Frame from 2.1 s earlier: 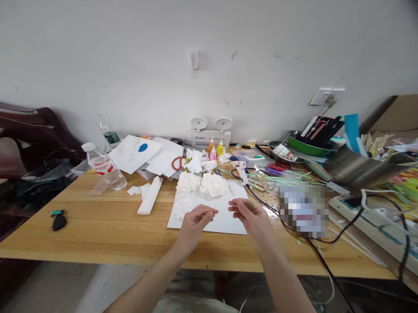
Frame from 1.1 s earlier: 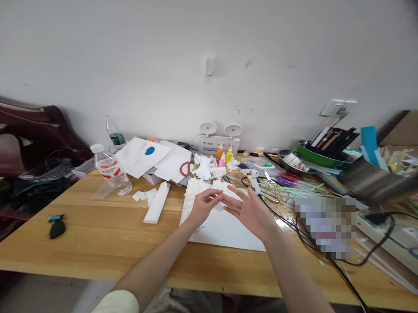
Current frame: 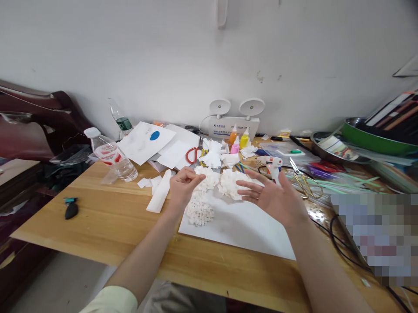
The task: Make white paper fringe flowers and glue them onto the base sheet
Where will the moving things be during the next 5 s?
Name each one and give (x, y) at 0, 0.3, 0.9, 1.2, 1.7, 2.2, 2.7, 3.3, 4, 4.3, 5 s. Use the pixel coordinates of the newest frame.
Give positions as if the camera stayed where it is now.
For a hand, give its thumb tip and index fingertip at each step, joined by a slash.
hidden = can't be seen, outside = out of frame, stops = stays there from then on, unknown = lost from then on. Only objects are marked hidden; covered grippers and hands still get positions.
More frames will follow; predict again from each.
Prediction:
left hand: (203, 174)/(199, 182) (186, 166)/(189, 167) (162, 162)/(163, 167) (159, 158)/(161, 168) (181, 179)/(177, 187) (171, 203)/(154, 211) (218, 196)/(211, 196) (214, 169)/(214, 176) (201, 168)/(196, 167) (194, 170)/(189, 159) (199, 145)/(198, 156)
right hand: (279, 167)/(246, 170) (298, 167)/(268, 165) (305, 167)/(283, 164) (288, 169)/(271, 168) (295, 168)/(278, 165) (297, 168)/(281, 166) (293, 171)/(278, 166) (298, 170)/(283, 165) (298, 170)/(284, 165) (299, 170)/(284, 166) (295, 170)/(280, 167)

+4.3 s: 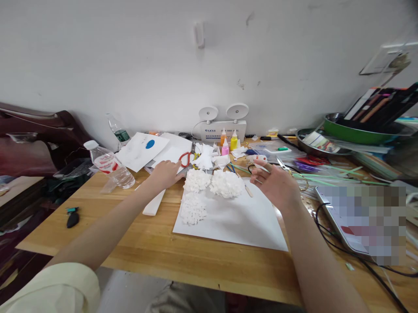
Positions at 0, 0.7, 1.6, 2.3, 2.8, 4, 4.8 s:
left hand: (186, 173)/(181, 164) (186, 150)/(187, 160) (175, 207)/(172, 202) (190, 209)/(188, 220) (177, 220)/(171, 224) (201, 223)/(200, 225) (171, 195)/(170, 197)

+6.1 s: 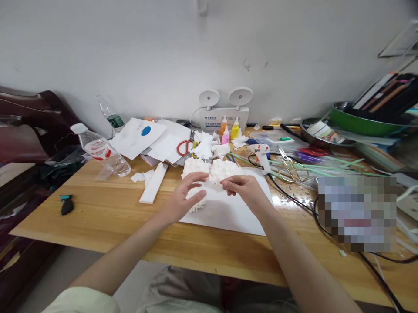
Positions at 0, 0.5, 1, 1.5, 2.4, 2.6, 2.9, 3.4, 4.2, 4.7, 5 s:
long folded white paper strip: (154, 183) (154, 183) (154, 183) (154, 183) (149, 184) (150, 181) (133, 171) (183, 172) (136, 183) (133, 186) (133, 186)
left hand: (206, 192)/(211, 176) (225, 197)/(228, 179) (194, 179)/(200, 184) (165, 168)/(165, 172) (159, 181)/(154, 171) (156, 180)/(149, 170) (143, 171)/(129, 158) (182, 168)/(179, 157) (145, 174)/(141, 165) (203, 138)/(199, 142) (204, 134)/(201, 133)
right hand: (221, 183)/(221, 185) (218, 189)/(217, 192) (224, 180)/(216, 181) (231, 174)/(225, 174) (235, 171)/(229, 172) (237, 170)/(231, 170) (238, 168)/(236, 173) (223, 175)/(226, 188) (238, 168)/(234, 173) (247, 164)/(241, 167) (247, 163)/(241, 167)

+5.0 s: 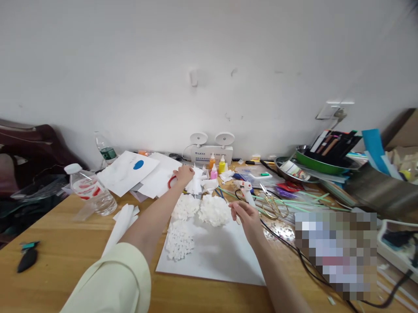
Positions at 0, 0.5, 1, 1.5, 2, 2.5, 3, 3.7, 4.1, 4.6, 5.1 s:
small white paper piece: (194, 177) (208, 210) (200, 227) (195, 229) stops
left hand: (196, 170)/(193, 169) (202, 211)/(201, 211) (206, 228)/(205, 234) (199, 227)/(199, 229) (200, 228)/(201, 230) (201, 227)/(203, 229) (202, 228)/(205, 227) (204, 227)/(205, 229) (202, 230)/(204, 221) stops
right hand: (234, 204)/(229, 207) (226, 211)/(217, 209) (209, 226)/(210, 229) (204, 228)/(206, 230) (203, 231)/(205, 233) (204, 229)/(206, 232) (205, 228)/(207, 231) (206, 226)/(208, 227) (205, 229)/(204, 228) (205, 229)/(204, 226) (205, 228)/(205, 229)

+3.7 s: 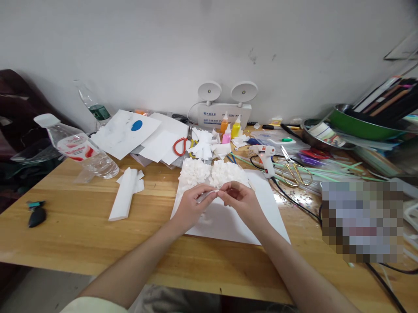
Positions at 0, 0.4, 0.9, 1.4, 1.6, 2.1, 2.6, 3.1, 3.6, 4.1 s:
left hand: (217, 193)/(218, 195) (215, 196)/(217, 186) (214, 197)/(217, 187) (215, 198)/(218, 188) (214, 195)/(216, 190) (213, 194)/(211, 195) (213, 196)/(216, 197) (212, 195)/(215, 195) (210, 193)/(216, 191) (209, 193)/(212, 196)
right hand: (220, 192)/(221, 193) (219, 195)/(217, 193) (219, 195)/(217, 192) (219, 194)/(219, 195) (219, 195)/(218, 197) (221, 193)/(222, 196) (218, 198)/(218, 200) (217, 198)/(218, 196) (218, 197)/(218, 194) (218, 197)/(216, 199)

